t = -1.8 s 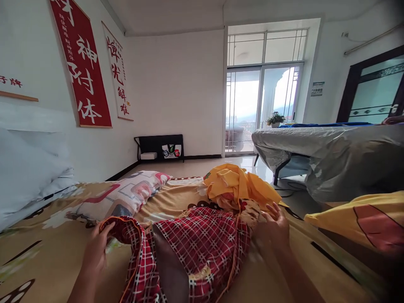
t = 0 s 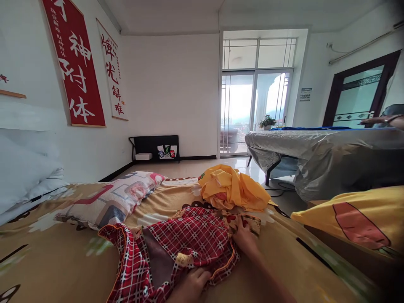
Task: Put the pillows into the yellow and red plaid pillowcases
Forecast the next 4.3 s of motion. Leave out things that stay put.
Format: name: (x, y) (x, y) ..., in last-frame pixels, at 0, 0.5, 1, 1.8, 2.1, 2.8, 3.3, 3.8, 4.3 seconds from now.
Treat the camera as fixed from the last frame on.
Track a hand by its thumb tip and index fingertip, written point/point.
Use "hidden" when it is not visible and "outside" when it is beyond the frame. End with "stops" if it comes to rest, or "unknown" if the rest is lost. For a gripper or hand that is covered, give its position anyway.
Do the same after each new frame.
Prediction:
red plaid pillowcase: (180, 247) (180, 243) (177, 233) (180, 231) (180, 231) (181, 231) (183, 245) (193, 276) (180, 244)
left hand: (200, 294)/(212, 279) (180, 286)/(191, 271) (165, 243)/(165, 244) (168, 245)/(170, 248) (168, 247)/(171, 246) (168, 249)/(170, 247) (185, 279)/(192, 262) outside/(158, 295) (56, 223)/(71, 218)
right hand: (236, 232)/(238, 216) (241, 234)/(237, 229) (243, 218)/(241, 216) (246, 214)/(246, 212) (247, 214)/(246, 212) (245, 215)/(245, 213) (249, 213)/(249, 212) (305, 262)/(303, 255) (307, 200)/(312, 206)

